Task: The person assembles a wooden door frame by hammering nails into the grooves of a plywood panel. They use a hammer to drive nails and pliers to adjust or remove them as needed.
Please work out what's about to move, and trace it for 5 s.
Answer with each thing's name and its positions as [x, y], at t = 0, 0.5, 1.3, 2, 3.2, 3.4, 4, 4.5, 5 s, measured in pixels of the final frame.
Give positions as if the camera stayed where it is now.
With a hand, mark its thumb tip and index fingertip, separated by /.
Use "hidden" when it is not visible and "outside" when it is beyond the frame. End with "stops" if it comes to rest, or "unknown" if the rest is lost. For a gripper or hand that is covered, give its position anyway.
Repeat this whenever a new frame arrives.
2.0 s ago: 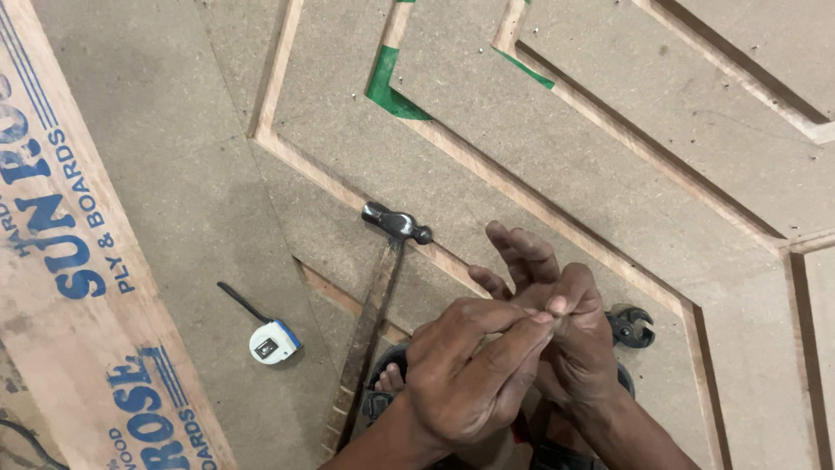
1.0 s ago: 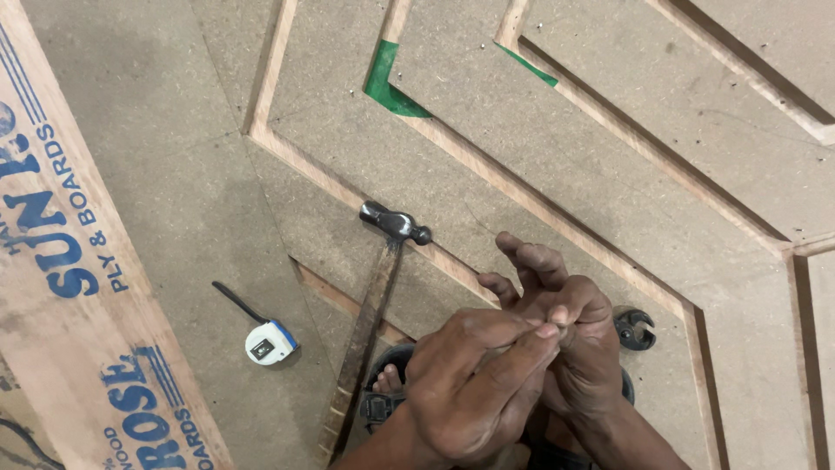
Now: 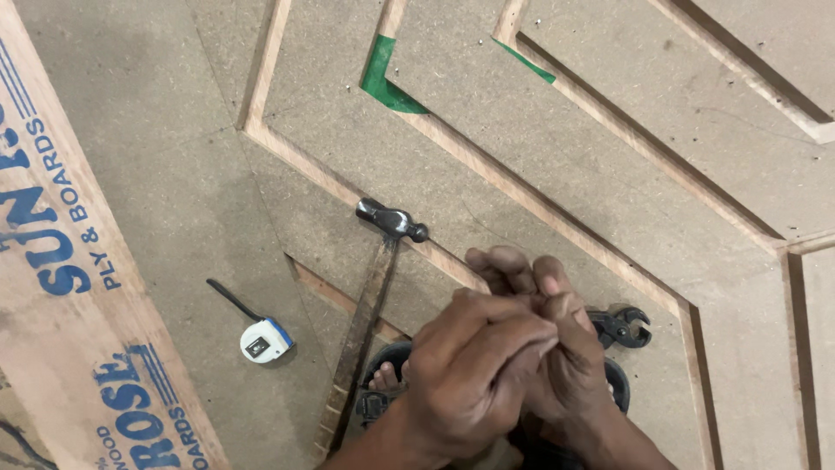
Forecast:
left hand: [561, 337]/[551, 324] [569, 366]/[561, 347] [549, 352]/[539, 336] [545, 351]/[539, 338] [564, 380]/[559, 356] [566, 385]/[563, 367] [558, 374]/[549, 354] [552, 373]/[539, 368] [549, 377]/[539, 357]
right hand: [563, 296]/[545, 299] [580, 274]/[543, 268] [556, 281]/[535, 260] [552, 284]/[524, 263] [582, 294]/[540, 264] [586, 304]/[549, 265] [584, 319]/[550, 277] [572, 313]/[539, 266] [580, 286]/[524, 257]

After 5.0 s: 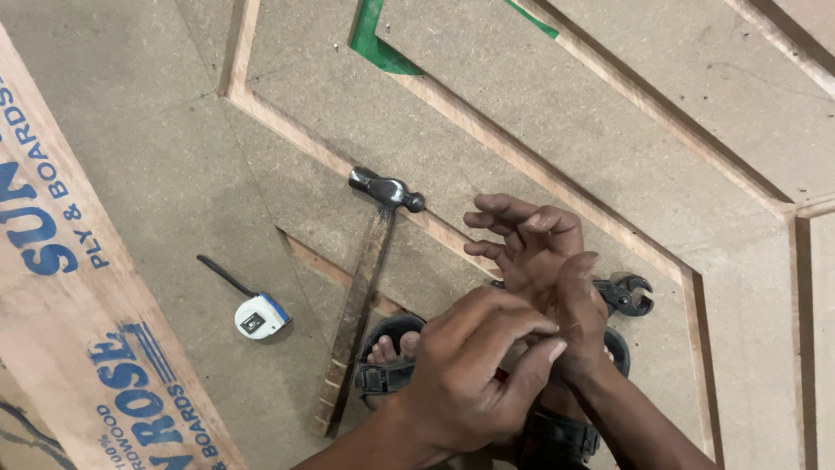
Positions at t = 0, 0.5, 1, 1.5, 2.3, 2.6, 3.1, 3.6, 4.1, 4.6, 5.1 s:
small metal nail: hidden hidden [536, 321] [544, 323] hidden hidden [563, 332] [573, 350] [579, 355] [577, 341] [573, 342]
left hand: [554, 344]/[543, 325] [544, 324]/[535, 307] [532, 316]/[519, 318] [527, 328]/[517, 325] [564, 334]/[559, 304] [558, 328]/[537, 327] [554, 334]/[541, 327] [563, 351]/[567, 331] [571, 360]/[572, 338] [570, 342]/[566, 325] [560, 350]/[567, 322]
right hand: [587, 249]/[528, 222] [557, 252]/[531, 220] [547, 249]/[518, 221] [571, 237]/[501, 224] [611, 246]/[477, 207] [599, 247]/[475, 206] [592, 254]/[473, 208] [607, 242]/[480, 209] [618, 245]/[483, 210] [612, 249]/[485, 209] [600, 261]/[495, 205]

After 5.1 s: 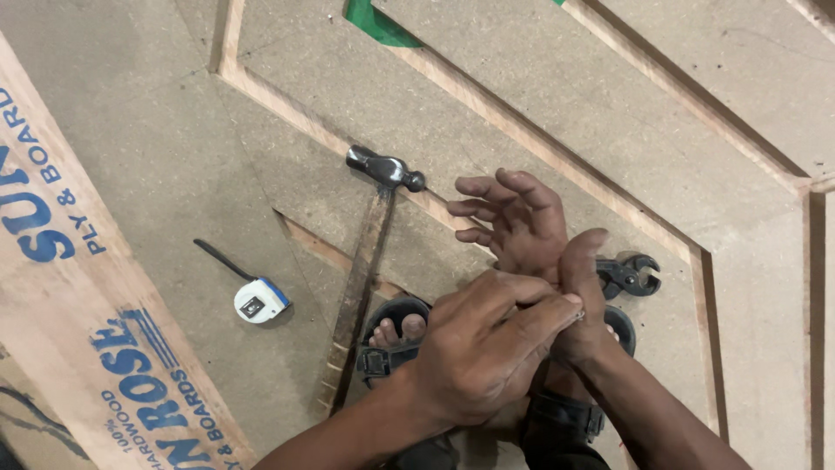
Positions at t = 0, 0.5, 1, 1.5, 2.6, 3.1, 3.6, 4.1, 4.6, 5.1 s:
black metal pincers: [605, 275] [605, 275] [605, 275] [605, 275] [605, 275] [605, 275] [605, 275] [605, 275] [605, 275] [564, 304]
small metal nail: [579, 315] [575, 322] [510, 287] [508, 284] hidden hidden hidden hidden hidden hidden
left hand: [565, 324]/[573, 294] [568, 333]/[568, 307] [506, 293]/[512, 289] [498, 291]/[498, 289] [405, 254]/[479, 225] [497, 351]/[460, 208] [375, 263]/[430, 180] [419, 300]/[449, 188] [439, 284]/[440, 191] [386, 244]/[366, 204]
right hand: [609, 228]/[497, 175] [605, 233]/[498, 180] [636, 224]/[512, 231] [523, 293]/[514, 281] [517, 265]/[529, 248] [521, 249]/[527, 241] [539, 235]/[546, 224] [549, 223]/[556, 225] [534, 231]/[538, 226] [559, 320]/[536, 257]

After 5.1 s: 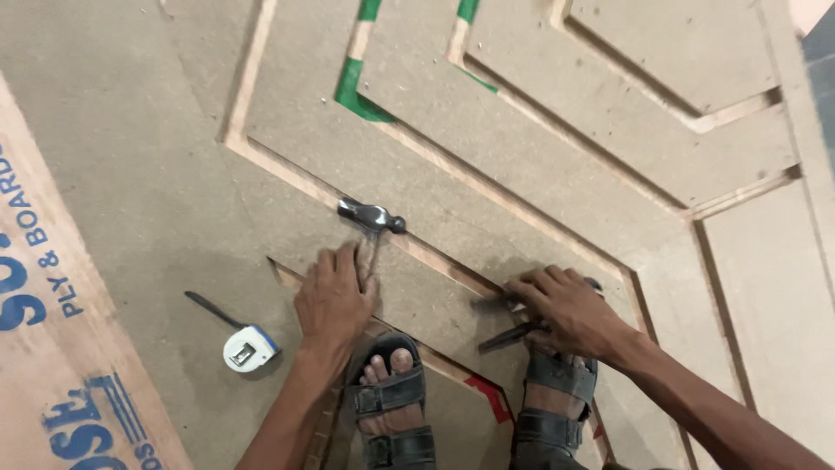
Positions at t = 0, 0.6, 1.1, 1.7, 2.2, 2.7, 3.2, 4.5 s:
ball-peen hammer with wooden handle: [351, 307] [307, 322] [235, 276] [185, 214] stops
black metal pincers: [535, 311] [568, 292] [484, 201] [450, 126] outside outside outside outside
left hand: [376, 282]/[358, 248] [321, 270]/[305, 238] [272, 220]/[237, 196] [363, 141]/[317, 104] [394, 90]/[356, 52] [197, 103]/[139, 30] [154, 98]/[88, 30] [148, 103]/[86, 56]
right hand: [532, 341]/[505, 286] [583, 262]/[544, 234] [494, 210]/[463, 201] [475, 187]/[455, 166] [381, 163]/[373, 120] [328, 205]/[293, 144] [339, 202]/[313, 165] [290, 182]/[270, 157]

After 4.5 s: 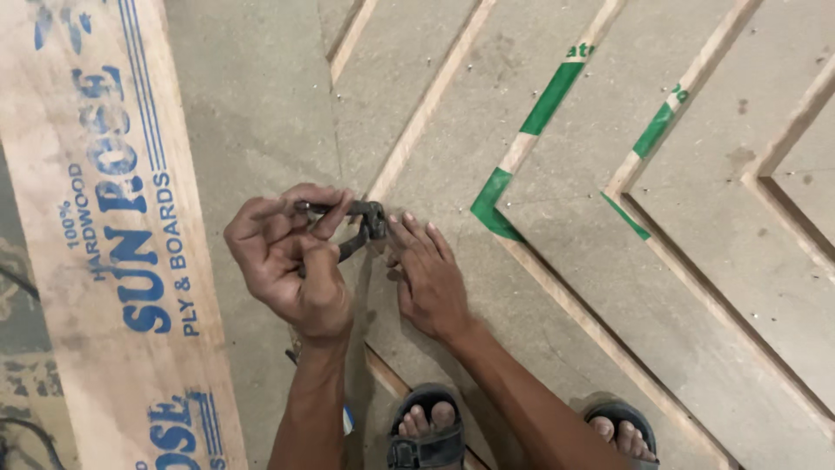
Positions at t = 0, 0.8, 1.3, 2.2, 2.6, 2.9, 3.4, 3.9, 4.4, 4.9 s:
black metal pincers: [342, 226] [342, 224] [342, 218] [342, 216] [337, 216] [337, 241] [427, 204] [447, 197] stops
left hand: [315, 236]/[279, 204] [315, 233]/[268, 200] [276, 202]/[302, 209] [317, 186]/[309, 148] [290, 165]/[302, 167] [335, 218]/[271, 199] [415, 192]/[423, 146] [442, 212]/[451, 130] [434, 214]/[445, 146] [429, 128]/[445, 153]
right hand: [405, 275]/[393, 248] [347, 268]/[362, 215] [304, 226]/[320, 209] [306, 210]/[323, 194] [297, 215]/[324, 204] [305, 240]/[335, 209] [401, 198]/[419, 170] [397, 202]/[427, 186] [397, 207]/[433, 168] [414, 176]/[427, 171]

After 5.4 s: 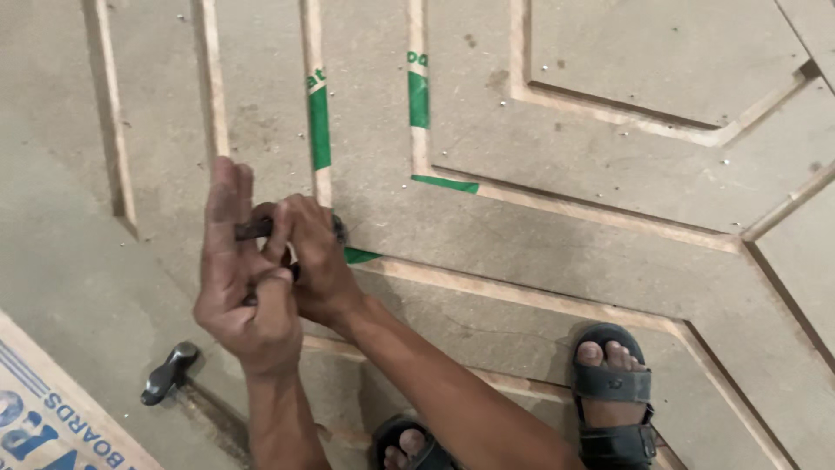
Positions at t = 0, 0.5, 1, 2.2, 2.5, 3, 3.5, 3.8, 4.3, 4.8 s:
black metal pincers: [282, 248] [293, 247] [290, 264] [399, 172] [419, 164] [395, 159] [402, 163] [385, 179] [400, 170] hidden
left hand: [275, 270]/[226, 186] [285, 273]/[240, 192] [240, 258]/[241, 223] [376, 190]/[364, 107] [399, 190]/[415, 101] [401, 176]/[411, 116] [423, 146]/[405, 122] [375, 187]/[347, 156] [388, 149]/[373, 131] [394, 125]/[413, 137]
right hand: [247, 261]/[260, 218] [252, 266]/[262, 220] [248, 265]/[259, 245] [439, 199]/[444, 153] [437, 199]/[453, 146] [367, 192]/[398, 152] [377, 164]/[375, 152] [361, 185]/[369, 162] [355, 195]/[365, 166] [357, 167]/[377, 187]

